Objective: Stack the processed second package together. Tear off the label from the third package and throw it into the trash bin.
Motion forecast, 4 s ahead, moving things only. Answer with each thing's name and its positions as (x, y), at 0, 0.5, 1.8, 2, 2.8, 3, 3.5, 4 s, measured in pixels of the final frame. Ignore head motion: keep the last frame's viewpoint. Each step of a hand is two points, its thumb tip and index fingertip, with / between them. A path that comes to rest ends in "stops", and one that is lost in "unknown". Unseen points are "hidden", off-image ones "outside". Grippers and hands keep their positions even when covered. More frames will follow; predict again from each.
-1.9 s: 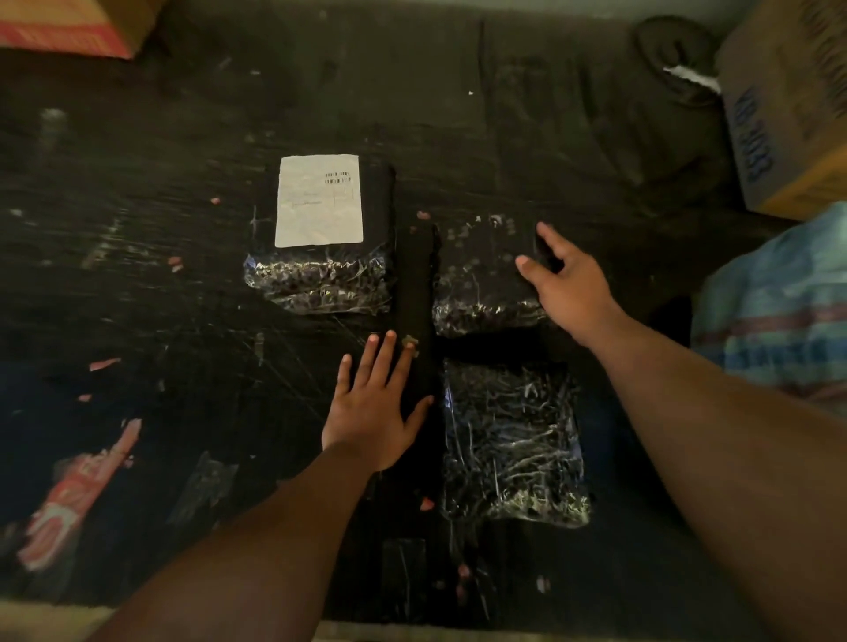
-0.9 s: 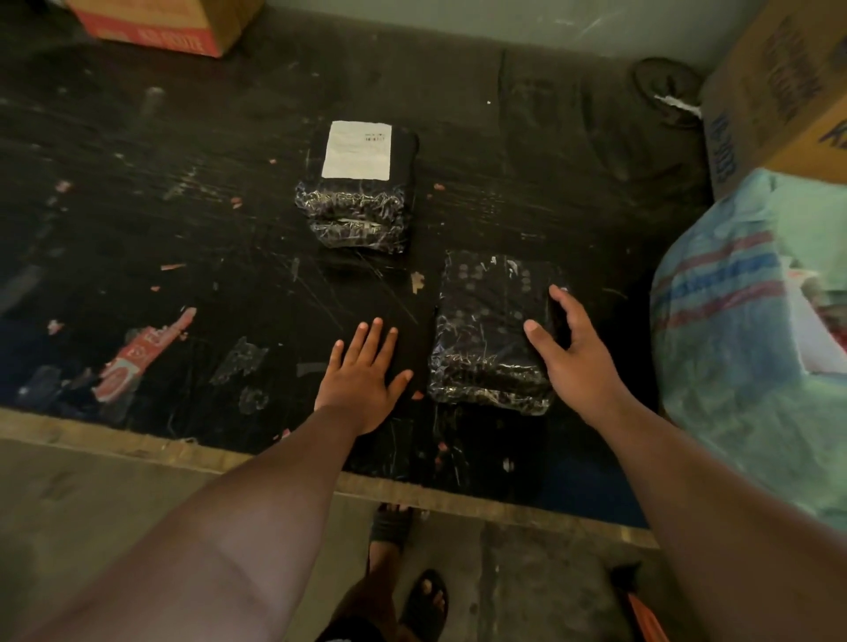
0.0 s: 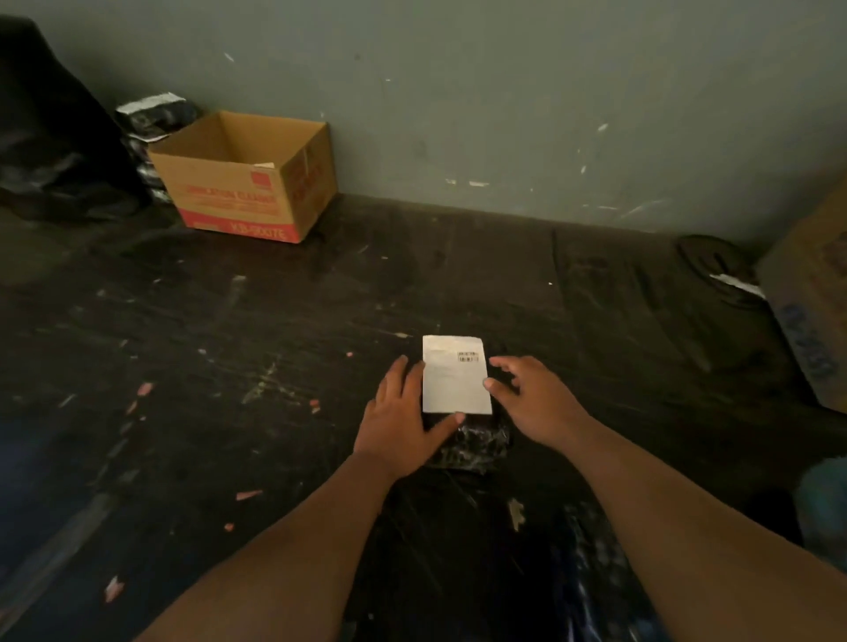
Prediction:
white barcode shipping label: (455, 375) (455, 375) (457, 382) (457, 382) (451, 380) (450, 383) (441, 396) (446, 391)
left hand: (460, 413)/(419, 357) (467, 415)/(426, 348) (465, 413)/(417, 343) (465, 419)/(415, 343) (460, 431)/(416, 347) stops
right hand: (484, 379)/(488, 355) (468, 337)/(475, 325) (455, 347)/(458, 322) (459, 344)/(458, 345) (467, 350)/(463, 312) (465, 346)/(462, 343) (457, 362)/(451, 361) (478, 371)/(462, 347)

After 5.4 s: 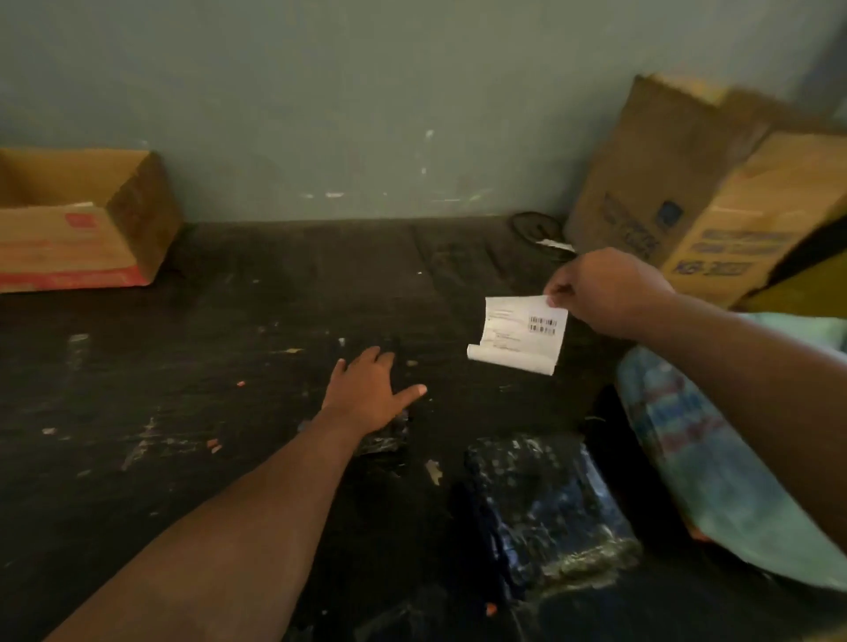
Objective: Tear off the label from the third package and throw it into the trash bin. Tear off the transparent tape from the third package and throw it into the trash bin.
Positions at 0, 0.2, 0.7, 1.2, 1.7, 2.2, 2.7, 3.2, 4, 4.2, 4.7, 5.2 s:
white barcode shipping label: (521, 334) (678, 341) outside outside outside outside hidden hidden hidden hidden hidden hidden
left hand: (425, 383)/(391, 349) (556, 388)/(523, 354) (789, 425)/(739, 376) (795, 428)/(727, 366) (797, 405)/(726, 356) (788, 406)/(726, 359) (682, 381)/(637, 338) (374, 398)/(331, 364) (363, 401)/(335, 363) (364, 402)/(335, 364) (364, 403)/(349, 367) (365, 404)/(349, 368)
right hand: (550, 296)/(544, 297) (717, 320)/(709, 301) outside outside outside outside (759, 336)/(753, 320) (432, 371)/(430, 362) (355, 386)/(353, 380) (355, 386)/(354, 380) (357, 387)/(353, 384) (357, 390)/(354, 387)

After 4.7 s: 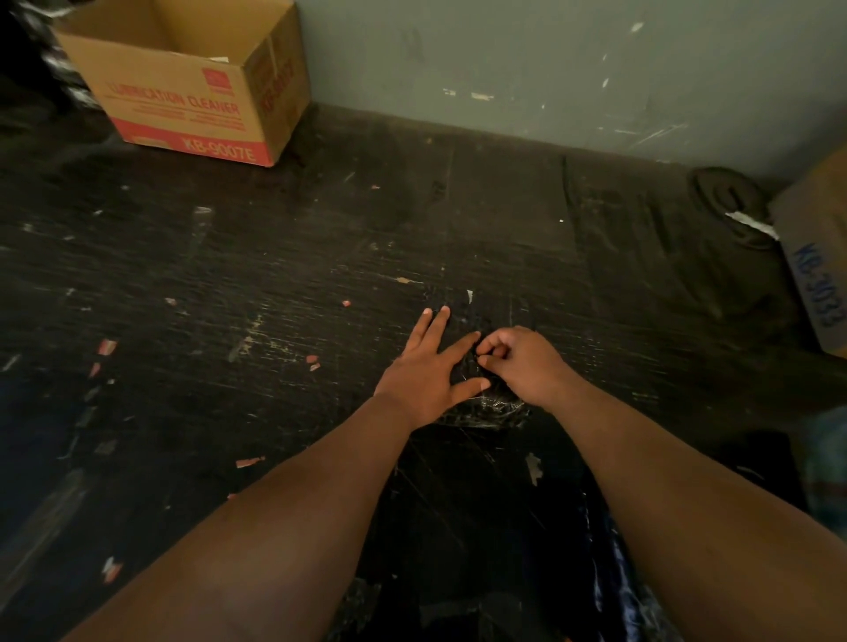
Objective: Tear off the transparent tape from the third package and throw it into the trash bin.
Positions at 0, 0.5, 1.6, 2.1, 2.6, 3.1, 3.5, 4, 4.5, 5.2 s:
right hand: (479, 357)/(475, 352) (479, 361)/(475, 356) (478, 361)/(480, 358) (478, 368)/(480, 361) (480, 358)/(482, 357) (480, 360)/(475, 359) (479, 374)/(475, 373) (479, 370)/(475, 371) stops

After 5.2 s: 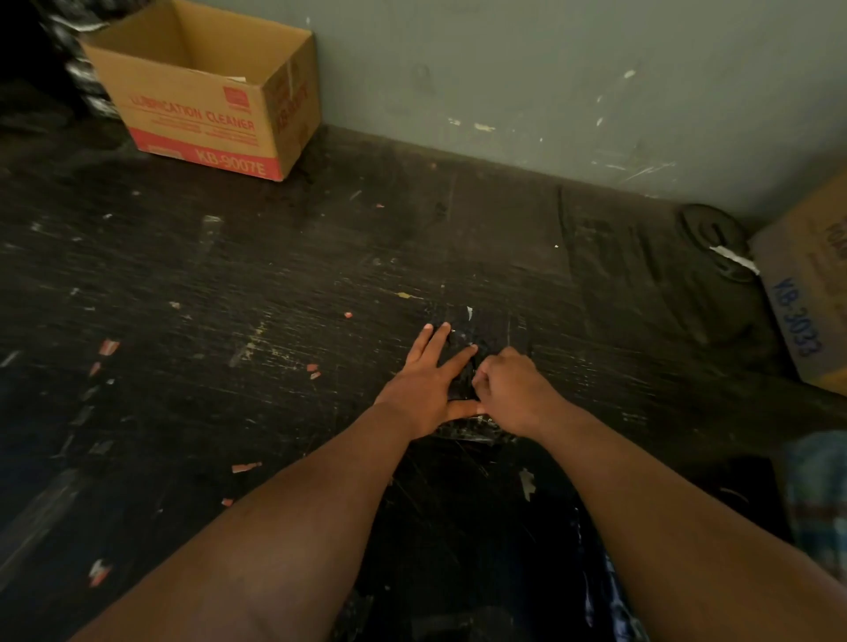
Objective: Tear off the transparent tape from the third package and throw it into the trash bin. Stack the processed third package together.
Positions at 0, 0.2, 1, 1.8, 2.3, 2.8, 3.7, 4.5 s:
black plastic-wrapped package: (471, 371) (471, 371) (471, 371) (471, 371) (471, 371) (465, 367) (463, 513) (465, 577)
strip of transparent tape: (476, 380) (507, 373) hidden hidden hidden hidden hidden hidden
left hand: (480, 406)/(470, 343) (483, 402)/(472, 341) outside outside (635, 414)/(581, 376) (413, 507)/(377, 440) (381, 553)/(364, 489) (376, 563)/(360, 511)
right hand: (476, 376)/(478, 379) (507, 372)/(504, 383) outside outside (721, 444)/(709, 415) (495, 379)/(516, 348) (524, 538)/(542, 490) (496, 577)/(516, 520)

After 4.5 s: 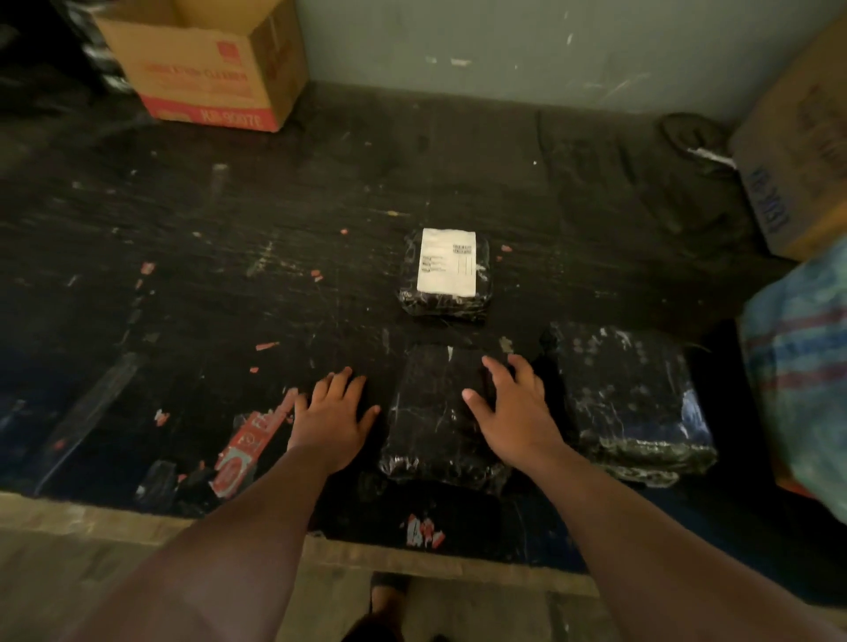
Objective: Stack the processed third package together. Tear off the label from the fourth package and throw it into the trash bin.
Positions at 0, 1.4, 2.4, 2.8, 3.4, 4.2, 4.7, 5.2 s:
white shipping label with rows of print: (447, 262) (446, 259) (443, 257) (443, 259) (439, 251) (446, 261) (520, 198) outside
left hand: (376, 403)/(362, 372) (456, 297)/(413, 237) (456, 301)/(413, 237) (454, 298)/(415, 238) (452, 299)/(415, 239) (446, 310)/(421, 245) (451, 304)/(425, 242) (792, 312)/(755, 258)
right hand: (468, 387)/(487, 353) (455, 234)/(453, 234) (453, 226)/(450, 229) (450, 229)/(447, 230) (451, 234)/(448, 238) (466, 239)/(461, 240) (555, 179)/(546, 174) outside

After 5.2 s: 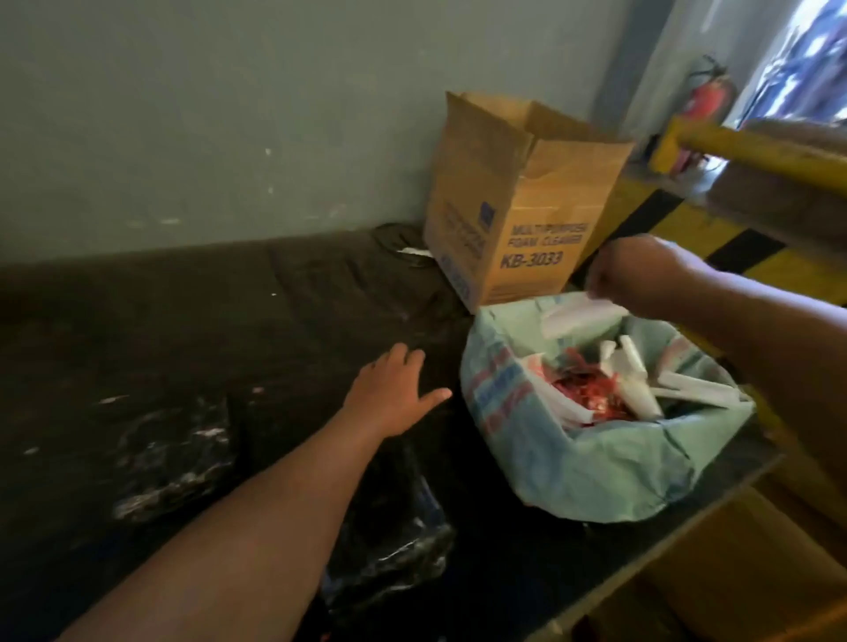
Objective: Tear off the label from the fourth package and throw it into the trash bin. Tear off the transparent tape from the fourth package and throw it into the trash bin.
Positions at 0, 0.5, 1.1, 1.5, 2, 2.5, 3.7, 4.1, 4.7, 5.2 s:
white shipping label with rows of print: (581, 315) (728, 320) (701, 367) (701, 367) hidden hidden hidden hidden hidden hidden
left hand: (448, 387)/(420, 350) (600, 385)/(565, 356) (600, 389)/(564, 355) (592, 387)/(566, 355) (252, 419)/(222, 400) (174, 451)/(136, 422) (181, 463)/(134, 427) stops
right hand: (596, 291)/(592, 296) (760, 308)/(741, 304) (722, 322)/(706, 318) (655, 330)/(644, 315) (323, 387)/(328, 368) (199, 433)/(195, 433) (154, 443)/(159, 442) (154, 442)/(157, 442) stops

